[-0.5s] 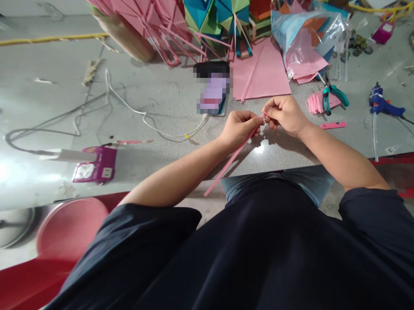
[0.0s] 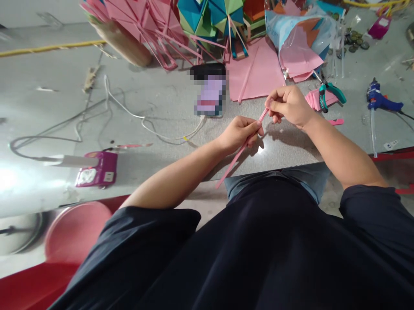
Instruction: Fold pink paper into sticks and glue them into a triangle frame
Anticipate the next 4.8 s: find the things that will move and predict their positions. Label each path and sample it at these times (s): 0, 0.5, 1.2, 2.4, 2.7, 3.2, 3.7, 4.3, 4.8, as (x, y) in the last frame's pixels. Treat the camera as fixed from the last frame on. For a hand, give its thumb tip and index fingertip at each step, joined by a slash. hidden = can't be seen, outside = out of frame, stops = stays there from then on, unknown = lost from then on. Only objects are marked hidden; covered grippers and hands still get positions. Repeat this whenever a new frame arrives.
folded pink paper strip: (245, 144) (261, 130) (258, 119) (283, 107) (285, 104) (289, 104) (290, 103) (293, 102) (293, 108)
left hand: (269, 121)/(260, 135) (260, 136)/(257, 146) (251, 133)/(252, 140) (252, 128)/(251, 134) (248, 123)/(248, 125) (251, 127)/(248, 130) (253, 124)/(250, 133) (250, 124)/(244, 134) (256, 126)/(256, 131)
right hand: (254, 102)/(268, 103) (278, 122)/(277, 128) (258, 117)/(258, 120) (260, 124)/(257, 124) (261, 115)/(258, 117) (262, 118)/(261, 120) (258, 116)/(259, 121) (267, 112)/(264, 115) (263, 122)/(260, 124)

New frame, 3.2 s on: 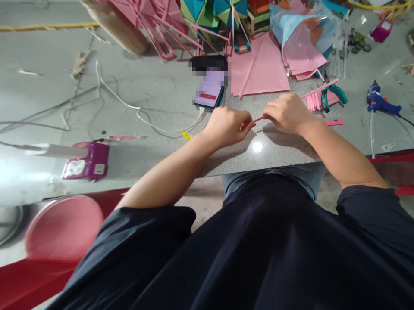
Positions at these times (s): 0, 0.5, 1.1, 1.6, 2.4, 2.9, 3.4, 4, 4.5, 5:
folded pink paper strip: (291, 102) (293, 101) (296, 100) (295, 107) (256, 103) (240, 130) (251, 129) (243, 128) (240, 123) (240, 131)
left hand: (252, 124)/(248, 127) (254, 121)/(250, 130) (251, 121)/(245, 130) (257, 123)/(256, 128) (234, 112)/(234, 122) (235, 143)/(236, 145) (276, 116)/(271, 125) (273, 111)/(268, 124) (267, 101)/(266, 122) (268, 110)/(266, 123)
right hand: (263, 115)/(262, 117) (260, 113)/(260, 118) (269, 109)/(265, 112) (265, 119)/(261, 121) (287, 96)/(283, 103) (280, 107)/(281, 109) (278, 108)/(279, 104) (270, 106)/(275, 111) (261, 107)/(263, 97) (256, 100)/(265, 112)

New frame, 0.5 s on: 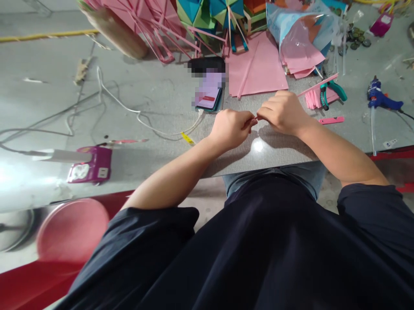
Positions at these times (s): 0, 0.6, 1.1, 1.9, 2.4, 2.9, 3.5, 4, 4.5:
folded pink paper strip: (291, 100) (294, 99) (293, 105) (254, 103) (239, 131) (250, 129) (241, 128) (237, 123) (238, 132)
left hand: (253, 121)/(249, 130) (250, 121)/(243, 131) (256, 123)/(255, 128) (232, 113)/(232, 123) (234, 144)/(235, 146) (274, 116)/(270, 125) (271, 110)/(266, 124) (264, 101)/(264, 122) (266, 110)/(265, 123)
right hand: (258, 113)/(259, 118) (268, 108)/(264, 111) (263, 119)/(260, 121) (285, 94)/(281, 102) (278, 106)/(280, 108) (276, 108)/(277, 103) (267, 105)/(273, 110) (258, 107)/(261, 97) (253, 100)/(263, 112)

